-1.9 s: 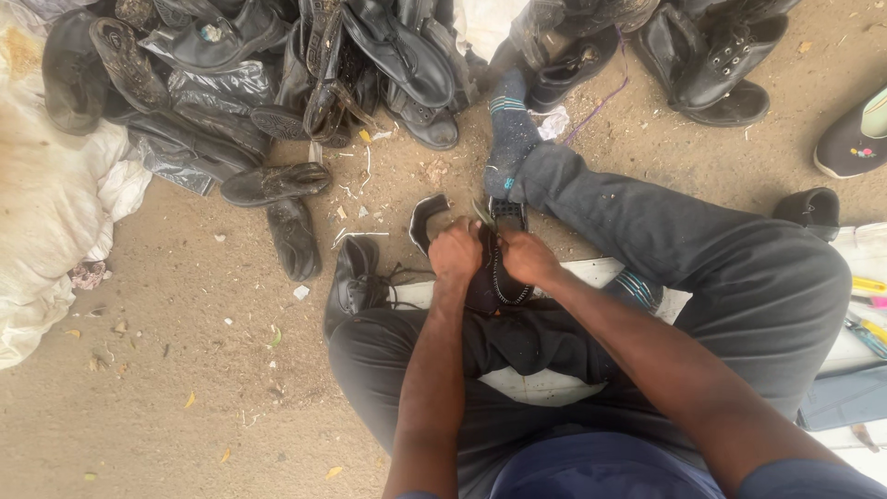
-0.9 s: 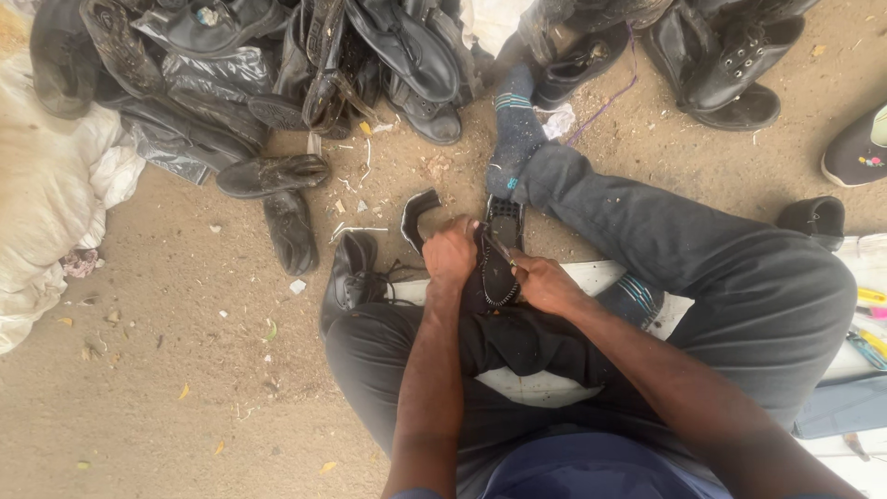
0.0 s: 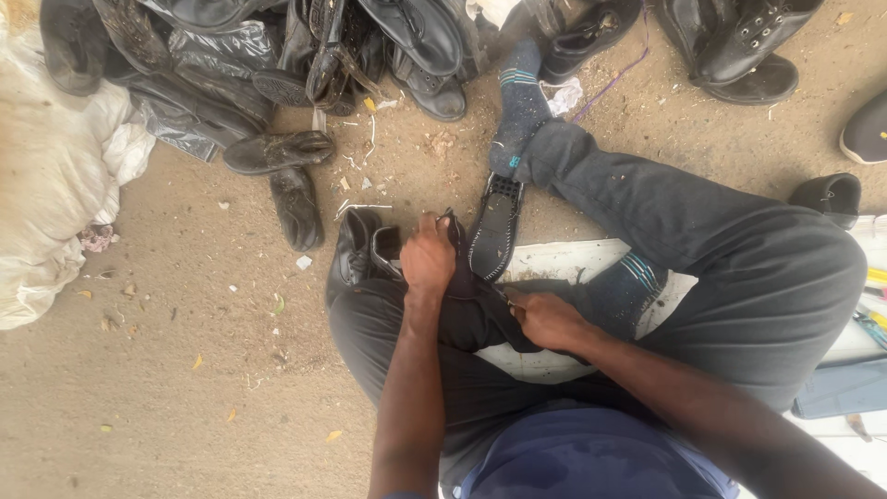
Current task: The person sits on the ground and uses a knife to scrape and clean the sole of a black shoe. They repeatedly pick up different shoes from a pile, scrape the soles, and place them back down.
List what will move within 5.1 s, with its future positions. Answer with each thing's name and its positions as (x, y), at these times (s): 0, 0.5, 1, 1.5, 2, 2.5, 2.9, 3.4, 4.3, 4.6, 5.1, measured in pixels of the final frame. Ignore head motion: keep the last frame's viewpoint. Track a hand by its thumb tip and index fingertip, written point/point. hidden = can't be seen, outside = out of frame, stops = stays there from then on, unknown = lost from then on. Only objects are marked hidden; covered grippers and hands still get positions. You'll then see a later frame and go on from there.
knife with silver blade: (504, 298) (466, 240) (466, 266) (506, 247) (481, 254) (486, 272) (492, 276) (466, 254) (489, 260) (511, 272) (539, 241)
black shoe upper with white edging: (423, 256) (420, 262) (421, 285) (390, 249) (406, 259) (405, 258) (404, 257) (403, 259) (388, 257) (383, 265) (351, 281)
left hand: (446, 225)/(436, 226) (438, 239)/(428, 242) (429, 276)/(422, 274) (403, 216)/(384, 208) (469, 268)/(463, 267) (467, 263)/(462, 270) (458, 260)/(460, 259) (457, 262)/(456, 261) (435, 258)/(434, 253) (428, 258)/(428, 255) (339, 290)/(340, 287)
right hand: (519, 304)/(509, 288) (480, 252)/(472, 240) (495, 286)/(481, 266) (518, 269)/(511, 248) (498, 271)/(488, 256) (505, 291)/(503, 283) (505, 289)/(497, 276) (482, 265)/(475, 256) (508, 281)/(498, 270) (532, 289)/(518, 266) (538, 265)/(536, 244)

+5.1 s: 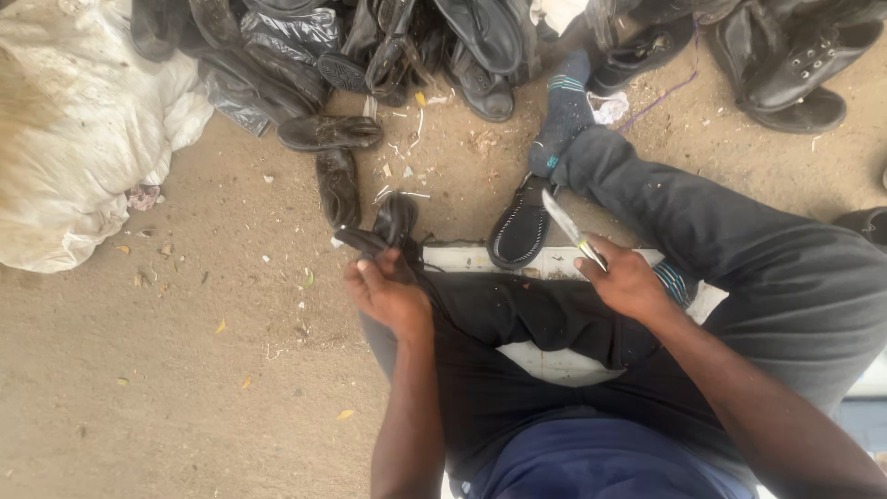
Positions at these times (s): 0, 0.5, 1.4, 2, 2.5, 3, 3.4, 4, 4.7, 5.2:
knife with silver blade: (574, 231) (578, 188) (596, 205) (581, 214) (583, 209) (580, 215) (573, 233) (517, 218) (518, 224) (510, 219)
black shoe upper with white edging: (385, 254) (526, 236) hidden hidden hidden hidden hidden hidden hidden hidden
black shoe sole with white stitching: (521, 226) (375, 173) (134, 87) hidden hidden hidden hidden hidden hidden hidden
black lace-up leather shoe: (392, 226) (392, 226) (392, 226) (385, 213) (426, 182) (463, 196) (503, 186) stops
left hand: (373, 261)/(374, 258) (489, 274)/(478, 264) (169, 172)/(173, 167) (344, 183)/(328, 171) (373, 191)/(350, 188) (445, 220)/(435, 208) (495, 222)/(489, 215) (500, 226)/(499, 222) (497, 220)/(494, 220) (495, 217)/(493, 212)
right hand: (571, 255)/(570, 234) (586, 229)/(599, 218) (598, 239)/(606, 226) (589, 245)/(597, 226) (590, 241)/(599, 223) (587, 243)/(594, 220) (585, 254)/(587, 236) (541, 244)/(535, 218) (542, 255)/(541, 232) (532, 251)/(531, 226)

